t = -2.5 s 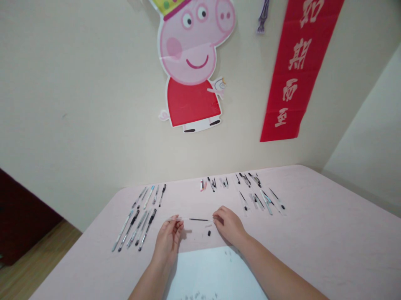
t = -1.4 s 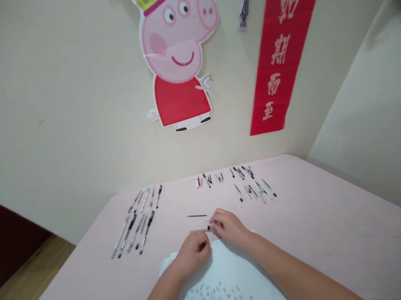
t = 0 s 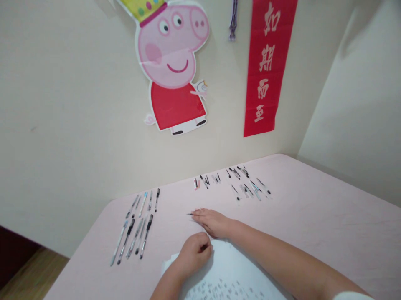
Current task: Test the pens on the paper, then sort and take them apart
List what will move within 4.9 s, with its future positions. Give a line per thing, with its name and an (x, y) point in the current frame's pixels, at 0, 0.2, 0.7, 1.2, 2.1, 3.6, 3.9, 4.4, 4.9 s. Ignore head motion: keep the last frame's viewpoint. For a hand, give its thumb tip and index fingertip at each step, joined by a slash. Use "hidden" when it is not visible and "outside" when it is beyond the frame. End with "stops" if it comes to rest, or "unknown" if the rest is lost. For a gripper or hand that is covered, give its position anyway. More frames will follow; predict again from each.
black ink refill: (195, 214) (200, 210) (219, 194) (223, 191) stops
right hand: (200, 222)/(190, 219) (203, 219)/(194, 214) (225, 205)/(215, 195) (224, 199)/(220, 190) (229, 205)/(225, 206) (223, 198)/(229, 194) (223, 199)/(227, 197) (210, 214)/(209, 211) (208, 222)/(204, 223)

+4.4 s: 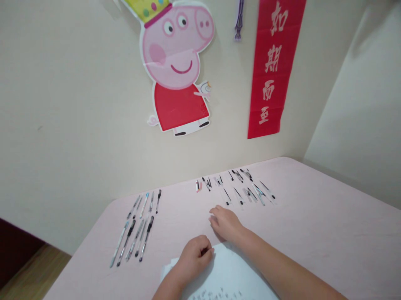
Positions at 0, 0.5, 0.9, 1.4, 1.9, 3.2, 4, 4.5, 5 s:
clear pen with black grip: (159, 201) (159, 201) (159, 201) (161, 200) hidden (194, 225) (191, 231) stops
clear pen cap with black clip: (160, 193) (160, 193) (160, 193) (161, 194) hidden (206, 218) stops
left hand: (211, 250)/(209, 257) (210, 250)/(210, 256) (178, 216)/(178, 211) (171, 211)/(165, 212) unknown
right hand: (212, 218)/(211, 215) (210, 227)/(205, 227) (210, 226)/(204, 226) (210, 225)/(204, 226) (210, 225)/(204, 226) (209, 213)/(206, 212) (207, 223)/(206, 223) stops

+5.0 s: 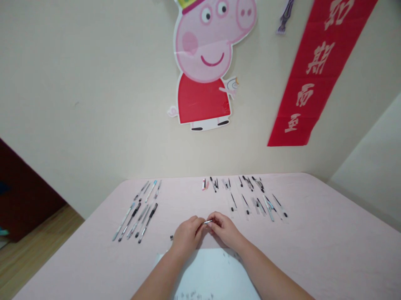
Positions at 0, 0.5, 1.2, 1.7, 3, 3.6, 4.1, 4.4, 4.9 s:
silver pen nose cone: hidden (201, 220) (203, 219) (208, 227) (207, 224) stops
left hand: (204, 225)/(207, 227) (199, 224)/(201, 219) (197, 224)/(200, 224) (202, 228)/(206, 230) (205, 227)/(207, 228) (205, 226)/(207, 228) (201, 225)/(205, 226) (199, 223)/(203, 224) (198, 222)/(203, 222)
right hand: (208, 224)/(207, 223) (214, 219)/(212, 219) (211, 225)/(208, 220) stops

